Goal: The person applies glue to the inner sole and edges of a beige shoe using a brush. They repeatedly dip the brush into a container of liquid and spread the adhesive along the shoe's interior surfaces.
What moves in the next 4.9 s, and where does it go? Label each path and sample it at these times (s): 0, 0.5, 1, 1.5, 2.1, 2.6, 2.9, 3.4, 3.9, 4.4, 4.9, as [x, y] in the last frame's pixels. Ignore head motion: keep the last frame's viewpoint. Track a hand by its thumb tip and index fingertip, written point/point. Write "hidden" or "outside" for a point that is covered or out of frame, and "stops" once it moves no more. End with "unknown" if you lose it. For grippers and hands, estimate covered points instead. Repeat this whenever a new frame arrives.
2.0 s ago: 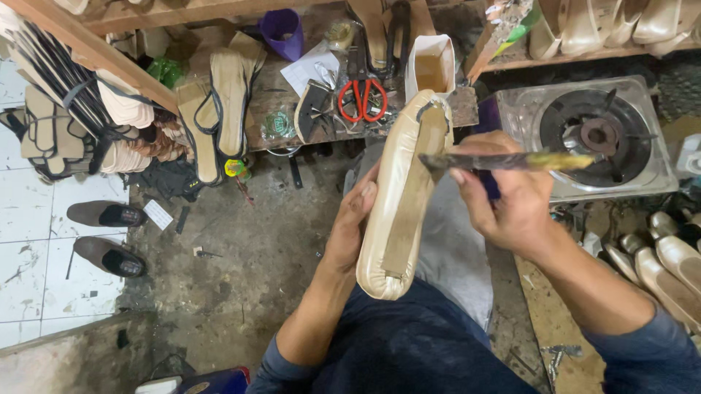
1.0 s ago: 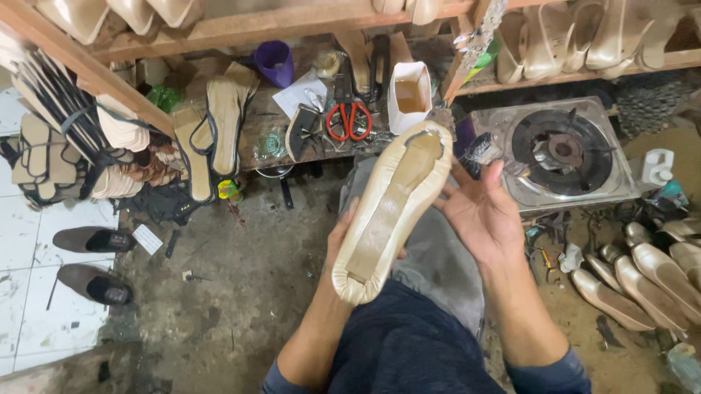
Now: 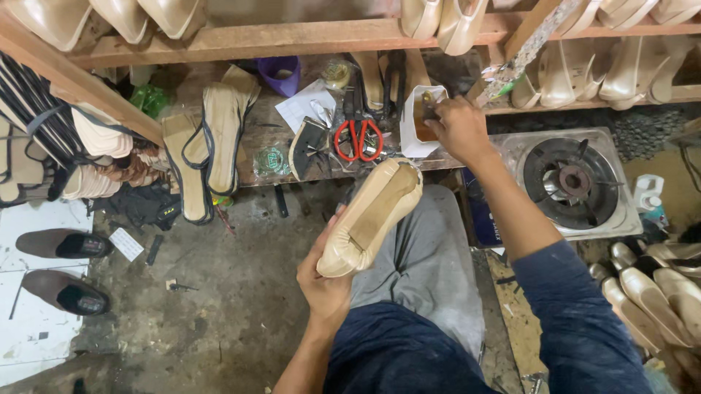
beige wedge shoe: [372, 217] [370, 216] [393, 195] [403, 206] [405, 208] [406, 208] [405, 207] [407, 211] [412, 215] [415, 220] [418, 225]
glue brush with yellow-tipped handle: [430, 108] [447, 105] [512, 209] [515, 226] [516, 221] [522, 251] [521, 253] [518, 280] [517, 294] [517, 277] [519, 293]
left hand: [355, 249]/[335, 215] [360, 248]/[341, 215] [384, 232]/[367, 205] [396, 248]/[380, 226] [399, 251]/[384, 228] [401, 249]/[384, 223] [400, 247]/[385, 221] [396, 244]/[385, 214] [393, 244]/[384, 215] [399, 250]/[390, 217] [401, 255]/[393, 218]
right hand: [429, 123]/[437, 116] [443, 127]/[452, 119] [455, 208]/[458, 191] [451, 227]/[451, 211] [452, 237]/[449, 219] [452, 256]/[450, 236] [449, 255]/[450, 235] [456, 261]/[451, 240] [448, 268]/[443, 248] [448, 262]/[449, 239] [448, 268]/[449, 245]

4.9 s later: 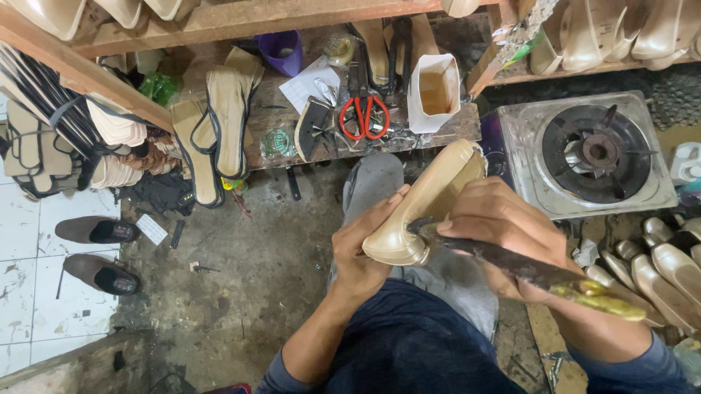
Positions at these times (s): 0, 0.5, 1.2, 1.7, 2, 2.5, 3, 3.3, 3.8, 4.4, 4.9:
beige wedge shoe: [425, 202] [425, 206] [421, 224] [418, 235] [416, 243] [416, 248] [413, 253] [413, 256] [410, 257] [399, 247] [376, 247]
glue brush with yellow-tipped handle: [526, 269] [519, 288] [520, 294] [503, 260] [510, 247] [505, 260] [487, 270] [497, 261] [511, 241] [486, 58] [439, 75]
left hand: [409, 233]/[399, 196] [408, 235]/[400, 195] [414, 251]/[408, 199] [388, 237]/[387, 192] [380, 236]/[386, 193] [383, 230]/[390, 193] [381, 227]/[390, 193] [381, 227]/[391, 191] [376, 223]/[390, 190] [349, 195]/[381, 182] [340, 204]/[374, 187]
right hand: [452, 244]/[452, 221] [452, 263]/[445, 228] [460, 273]/[447, 229] [450, 220]/[448, 204] [442, 214]/[449, 198] [446, 223]/[449, 200] [442, 241]/[439, 200] [440, 243]/[441, 200] [444, 221]/[447, 191] [464, 87]/[468, 80] [443, 100]/[452, 94]

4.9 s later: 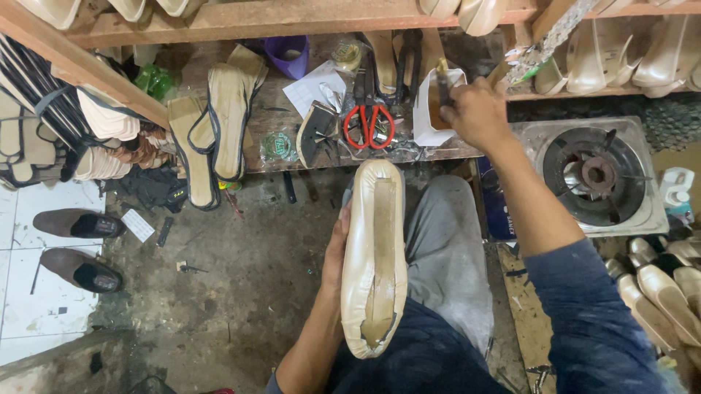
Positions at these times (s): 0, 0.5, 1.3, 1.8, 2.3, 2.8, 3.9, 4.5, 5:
beige wedge shoe: [373, 258] [399, 260] [405, 267] [406, 272] [403, 275] [402, 275] [405, 276] [402, 275] [400, 272]
glue brush with yellow-tipped handle: [444, 88] [558, 131] [533, 239] [522, 256] [487, 283] [491, 286] [483, 284] [478, 294] [470, 316]
left hand: [340, 214]/[374, 197] [373, 216]/[387, 180] [384, 229]/[382, 181] [383, 231]/[383, 182] [385, 231]/[388, 186] [384, 233]/[392, 186] [384, 224]/[402, 179] [382, 218]/[398, 180] [380, 219]/[398, 182]
right hand: [445, 112]/[455, 107] [494, 157]/[495, 146] [466, 215]/[473, 197] [461, 215]/[468, 200] [455, 239]/[453, 214] [461, 250]/[456, 216] [456, 251]/[451, 217] [453, 264]/[444, 232] [448, 271]/[437, 246]

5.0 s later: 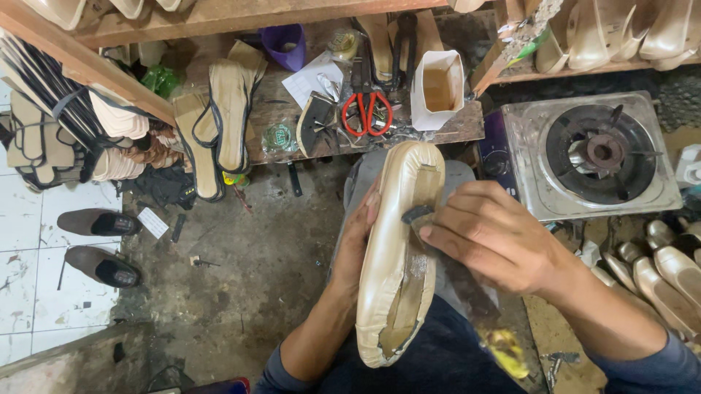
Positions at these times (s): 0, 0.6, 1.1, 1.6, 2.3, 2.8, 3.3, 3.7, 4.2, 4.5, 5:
beige wedge shoe: [400, 254] [406, 256] [407, 257] [408, 258] [402, 254] [379, 208] [396, 220] [399, 206] [482, 174] [534, 190] outside
glue brush with yellow-tipped handle: [466, 290] [519, 142] [480, 262] [477, 268] [488, 247] [430, 277] [438, 230] [400, 312] [539, 167] [590, 117] [509, 144]
left hand: [377, 201]/[396, 166] [385, 215]/[399, 169] [383, 213]/[399, 170] [384, 217]/[396, 171] [371, 209]/[395, 172] [345, 158]/[377, 150] [366, 169]/[402, 170] [369, 160]/[405, 162] [410, 161]/[419, 136] [432, 232]/[432, 182] [299, 61]/[274, 44]
right hand: [444, 248]/[431, 222] [468, 191]/[463, 173] [445, 219]/[447, 190] [450, 222]/[450, 195] [456, 221]/[456, 186] [406, 281]/[396, 258] [415, 245]/[411, 233] [406, 280]/[400, 264] [533, 157]/[541, 127] [561, 115]/[558, 79] [487, 153]/[509, 116]

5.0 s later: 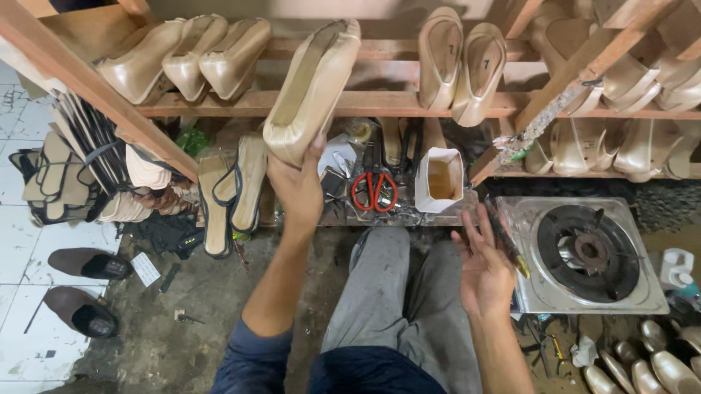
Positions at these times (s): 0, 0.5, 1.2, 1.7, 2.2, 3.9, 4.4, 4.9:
beige wedge shoe: [313, 90] [288, 48] [315, 86] stops
glue brush with yellow-tipped handle: [503, 233] [494, 232] [512, 248] [494, 237] [502, 248] [522, 328] [531, 334] [532, 313]
beige wedge shoe: [440, 58] [440, 58] [440, 58] [440, 58] [416, 46] [442, 324] [449, 324] [463, 287]
left hand: [320, 143]/[300, 127] [305, 73]/[273, 58] [309, 102]/[263, 77] [410, 144]/[398, 108] [406, 48]/[405, 45] unknown
right hand: [482, 240]/[503, 208] [472, 240]/[493, 205] [484, 251]/[507, 216] [467, 240]/[500, 207] [472, 248]/[505, 218] [441, 353]/[557, 301] [444, 351]/[568, 306] [440, 324]/[575, 289]

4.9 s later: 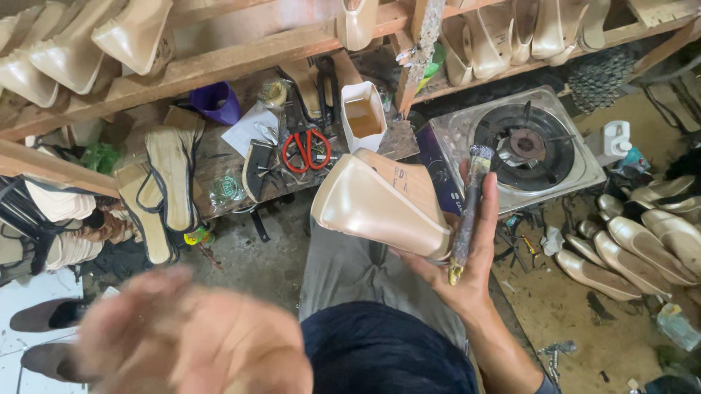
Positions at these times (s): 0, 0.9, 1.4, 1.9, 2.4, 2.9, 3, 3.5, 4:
glue brush with yellow-tipped handle: [469, 214] [418, 96] [370, 107] [391, 105] [458, 153] [437, 186] [442, 180] [446, 180] [438, 210]
beige wedge shoe: [383, 208] [339, 246] [316, 248] [326, 241] [333, 226] [344, 228] stops
left hand: outside [302, 252]/[357, 232] [288, 263]/[321, 223] [299, 246]/[336, 218] [309, 232]/[329, 193] [323, 234]/[336, 191] [323, 233]/[337, 191] [318, 240]/[339, 194] [325, 237]/[337, 193]
right hand: [395, 254]/[498, 178] [394, 110]/[396, 114] [369, 126]/[377, 116] [389, 125]/[402, 114] [410, 170]/[413, 151] [395, 188]/[397, 170] [396, 189]/[395, 171] [398, 185]/[401, 166] [395, 213]/[393, 193]

